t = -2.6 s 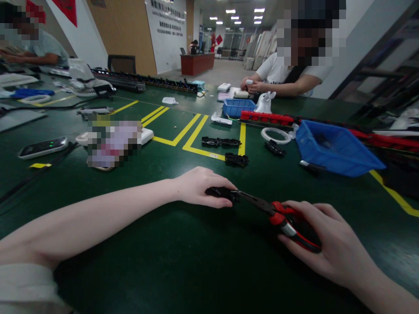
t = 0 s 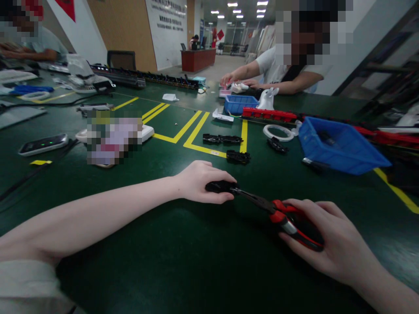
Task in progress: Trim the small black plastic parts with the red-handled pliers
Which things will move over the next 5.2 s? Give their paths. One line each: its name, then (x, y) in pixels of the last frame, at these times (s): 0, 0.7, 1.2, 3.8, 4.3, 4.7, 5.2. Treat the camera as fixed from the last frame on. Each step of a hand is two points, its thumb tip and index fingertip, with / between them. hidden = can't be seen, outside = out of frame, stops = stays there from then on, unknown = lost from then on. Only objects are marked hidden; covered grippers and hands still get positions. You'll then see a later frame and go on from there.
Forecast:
red-handled pliers: (278, 214) (279, 213) (279, 213) (262, 212) (268, 212) stops
small black plastic part: (221, 187) (220, 186) (221, 192) (203, 145) (206, 140) stops
left hand: (231, 197)/(236, 186) (231, 194)/(235, 184) (230, 201)/(236, 190) (213, 155)/(211, 147) (218, 137)/(220, 131) (210, 141)/(212, 137) (205, 138)/(209, 134)
right hand: (283, 228)/(281, 203) (284, 228)/(281, 203) (285, 228)/(281, 202) (278, 228)/(270, 194) stops

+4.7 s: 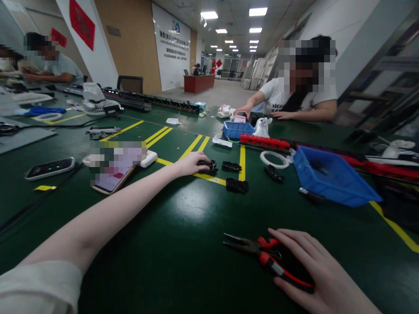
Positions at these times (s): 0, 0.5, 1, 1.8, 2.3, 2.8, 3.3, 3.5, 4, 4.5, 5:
red-handled pliers: (265, 252) (265, 252) (265, 253) (264, 251) (263, 249) (261, 249) (280, 252) stops
small black plastic part: (207, 163) (206, 162) (190, 143) (186, 175) (198, 209) (191, 211) (191, 211) (191, 211) (191, 211) (193, 221) (204, 263)
thin metal pin: hidden hidden hidden hidden hidden hidden hidden hidden hidden (213, 235) (221, 240)
left hand: (208, 167)/(210, 163) (204, 164)/(208, 159) (190, 133)/(197, 141) (190, 166)/(190, 179) (204, 195)/(203, 198) (210, 261)/(221, 258) (211, 243)/(236, 227) (216, 237)/(225, 196) (215, 223)/(223, 190) (196, 233)/(205, 217) (212, 308)/(224, 240)
right hand: (278, 268)/(270, 230) (278, 269)/(269, 229) (278, 272)/(269, 229) (278, 262)/(271, 227) (278, 260)/(271, 226) (276, 259)/(269, 226) (248, 262)/(229, 250) (224, 245)/(213, 234) (220, 227)/(218, 230) (221, 234)/(215, 237) (229, 253)/(217, 255)

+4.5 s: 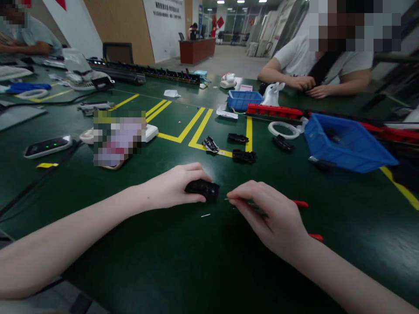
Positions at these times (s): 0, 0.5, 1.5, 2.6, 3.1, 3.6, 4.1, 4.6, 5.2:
small black plastic part: (203, 189) (222, 221) (217, 218) (216, 212) (207, 190) (206, 180) (195, 158) (209, 185) (215, 195)
thin metal pin: (227, 200) (239, 201) (233, 201) (235, 201) hidden hidden hidden hidden hidden
left hand: (207, 201)/(215, 186) (232, 260)/(244, 199) (240, 260)/(229, 209) (235, 249)/(223, 198) (214, 203)/(204, 178) (212, 186)/(203, 170) (198, 163)/(194, 149) (214, 196)/(212, 175) (226, 227)/(221, 181)
right hand: (235, 198)/(229, 201) (248, 212)/(235, 214) (236, 217)/(227, 220) (242, 219)/(235, 220) (227, 212)/(220, 208) (216, 213)/(210, 209) (204, 178)/(202, 179) (212, 190)/(206, 185) (243, 178)/(231, 179)

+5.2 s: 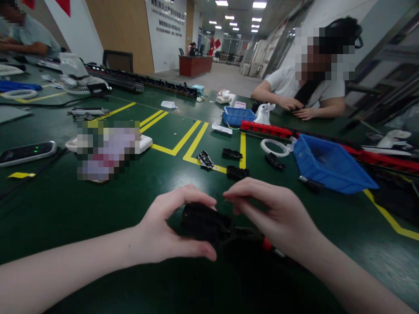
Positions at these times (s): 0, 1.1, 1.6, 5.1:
small black plastic part: (207, 223) (216, 238) (218, 238) (290, 184)
left hand: (218, 261)/(214, 207) (231, 288)/(234, 212) (229, 288)/(235, 211) (270, 159)/(266, 152)
right hand: (236, 200)/(224, 202) (245, 228)/(235, 240) (245, 230)/(240, 247) unknown

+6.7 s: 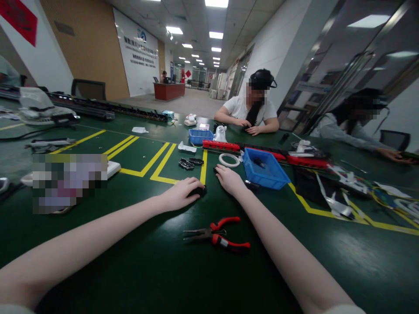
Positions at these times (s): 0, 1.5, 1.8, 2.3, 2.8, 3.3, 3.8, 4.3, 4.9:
red-handled pliers: (215, 235) (237, 229) (236, 228) (235, 233) (236, 237) (233, 246) (234, 247) (232, 250) (230, 249)
small black plastic part: (199, 191) (178, 231) (177, 230) (187, 243) (192, 251) (185, 252) (186, 247) (184, 248) (182, 252)
left hand: (199, 196)/(205, 189) (177, 242)/(191, 215) (174, 238)/(184, 221) (179, 244)/(185, 232) (179, 247)/(188, 243) (177, 230)/(190, 224) (181, 251)/(185, 246) (183, 258)/(182, 249) (181, 263)/(180, 251)
right hand: (213, 177)/(213, 169) (235, 242)/(235, 217) (233, 241)/(236, 222) (233, 243)/(236, 224) (229, 248)/(235, 229) (227, 257)/(232, 238) (227, 257)/(231, 235) (227, 259)/(230, 237) (224, 258)/(228, 236)

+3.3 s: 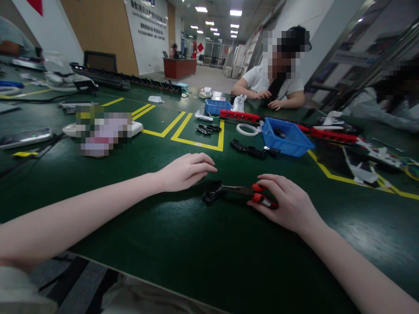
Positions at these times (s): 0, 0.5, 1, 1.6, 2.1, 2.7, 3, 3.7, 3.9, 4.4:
red-handled pliers: (256, 194) (258, 194) (255, 197) (253, 196) (250, 197) (251, 198) (251, 197) (247, 193) stops
small black plastic part: (212, 192) (213, 189) (212, 189) (210, 191) (212, 191) (212, 192) (209, 187) (208, 182) stops
left hand: (206, 174)/(217, 172) (208, 193)/(211, 190) (210, 196)/(209, 191) (209, 199)/(207, 192) (211, 198)/(213, 195) (212, 199)/(214, 195) (212, 197)/(215, 194) (213, 191)/(215, 191) (213, 190)/(217, 191) (213, 187)/(215, 188)
right hand: (251, 201)/(255, 186) (251, 200)/(256, 182) (250, 202)/(254, 185) (248, 202)/(252, 184) (246, 203)/(249, 187) (249, 203)/(250, 188) (246, 207)/(248, 190) (249, 194)/(249, 188) (252, 191)/(252, 188) (256, 190)/(252, 186)

